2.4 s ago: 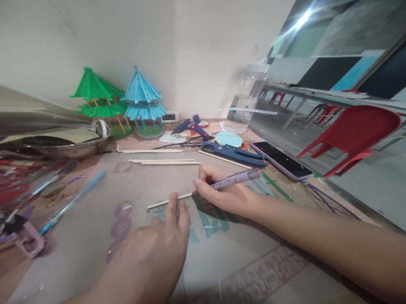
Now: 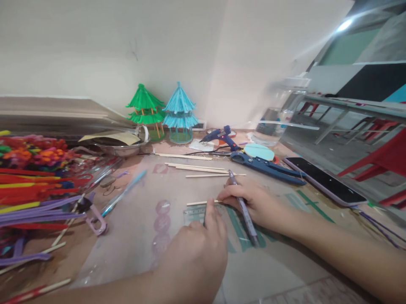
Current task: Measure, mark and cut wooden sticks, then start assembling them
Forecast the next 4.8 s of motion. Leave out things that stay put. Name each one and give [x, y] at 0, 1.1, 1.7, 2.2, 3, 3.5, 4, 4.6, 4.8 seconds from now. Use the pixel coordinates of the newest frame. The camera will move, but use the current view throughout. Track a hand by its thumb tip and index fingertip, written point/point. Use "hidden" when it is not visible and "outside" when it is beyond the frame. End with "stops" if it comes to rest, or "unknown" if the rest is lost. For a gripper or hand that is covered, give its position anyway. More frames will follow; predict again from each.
purple pen: [243, 207] [244, 213] [243, 213] [244, 213] [243, 213] [243, 211] [272, 196] [265, 185] [264, 185]
left hand: [203, 239]/[219, 214] [211, 238]/[219, 212] [213, 238]/[219, 212] unknown
right hand: [223, 198]/[218, 203] [222, 205]/[211, 207] [222, 205]/[212, 208] [221, 206]/[211, 207] [221, 206]/[211, 208] [222, 201]/[216, 203] [231, 186]/[229, 195] [232, 182]/[243, 196] [231, 183]/[242, 196]

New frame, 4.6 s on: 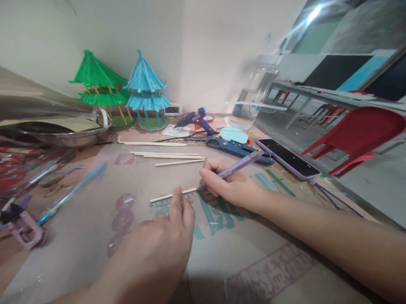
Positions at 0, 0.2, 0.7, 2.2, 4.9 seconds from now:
purple pen: [232, 170] [231, 169] [232, 173] [233, 172] [249, 228]
right hand: [199, 170]/[211, 184] [199, 171]/[210, 184] [199, 173]/[209, 184] [200, 170]/[209, 183] [189, 219]/[179, 195]

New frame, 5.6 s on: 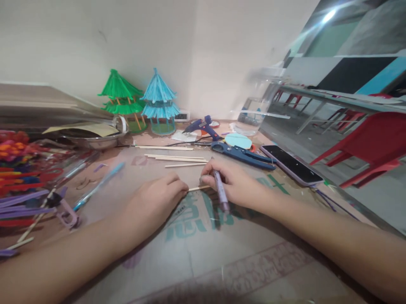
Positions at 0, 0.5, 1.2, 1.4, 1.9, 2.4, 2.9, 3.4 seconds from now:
purple pen: [220, 187] [216, 197] [215, 195] [217, 190] [212, 196] [212, 192] [218, 189] [215, 188]
right hand: [202, 180]/[205, 181] [203, 189]/[202, 189] [201, 188]/[201, 190] [202, 185]/[202, 188] [199, 185]/[198, 186] [198, 184]/[198, 185] [203, 186]/[203, 189] [203, 181]/[203, 185]

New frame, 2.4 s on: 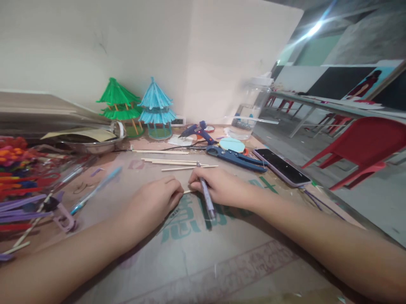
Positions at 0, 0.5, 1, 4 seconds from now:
left hand: [179, 193]/[176, 201] [178, 193]/[176, 202] [177, 192]/[175, 202] [103, 170]/[101, 162]

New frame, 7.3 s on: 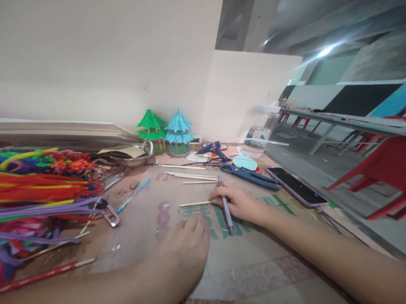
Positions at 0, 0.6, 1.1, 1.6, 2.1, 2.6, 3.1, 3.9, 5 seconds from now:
purple pen: [226, 206] [248, 212] [249, 200] [252, 196] [243, 220] [240, 221] [236, 213] [230, 210] [229, 212]
clear plastic ruler: [207, 216] [207, 210] [206, 209] [206, 208] [207, 207] [207, 207] [208, 209] stops
left hand: [192, 240]/[204, 231] [187, 232]/[205, 224] [186, 232]/[204, 224] [184, 232]/[203, 223] [185, 230]/[204, 222] [184, 231]/[204, 222] [186, 235]/[204, 223] [192, 234]/[203, 216] [185, 234]/[200, 221]
right hand: [213, 201]/[211, 202] [219, 200]/[223, 209] [221, 192]/[229, 210] [223, 187]/[228, 203] [219, 208]/[221, 215] [217, 210]/[220, 215] [216, 202]/[216, 205] [215, 200]/[212, 205] [214, 204]/[207, 206]

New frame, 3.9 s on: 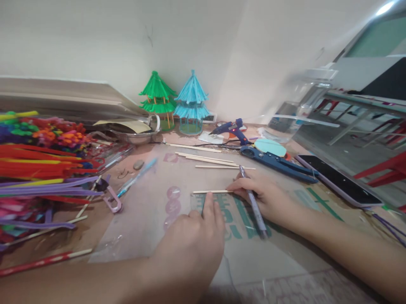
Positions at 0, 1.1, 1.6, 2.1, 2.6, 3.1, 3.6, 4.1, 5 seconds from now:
purple pen: [253, 202] [251, 204] [252, 204] [252, 205] [252, 204] [253, 203] [253, 203] [284, 191] [276, 185]
clear plastic ruler: [225, 202] [223, 201] [223, 201] [222, 201] [222, 201] [221, 199] [222, 200] [221, 196] [218, 195]
left hand: [204, 227]/[216, 205] [196, 226]/[213, 211] [198, 226]/[215, 209] [195, 226]/[215, 209] [199, 225]/[215, 211] [194, 222]/[211, 212] [198, 223]/[213, 212] [194, 219]/[211, 211] [192, 225]/[207, 209]
right hand: [233, 189]/[228, 194] [232, 193]/[223, 195] [232, 193]/[222, 195] [231, 193]/[223, 196] [231, 193]/[222, 195] [234, 190]/[227, 195] [234, 191]/[227, 196] [244, 177]/[231, 182] [239, 179]/[250, 187]

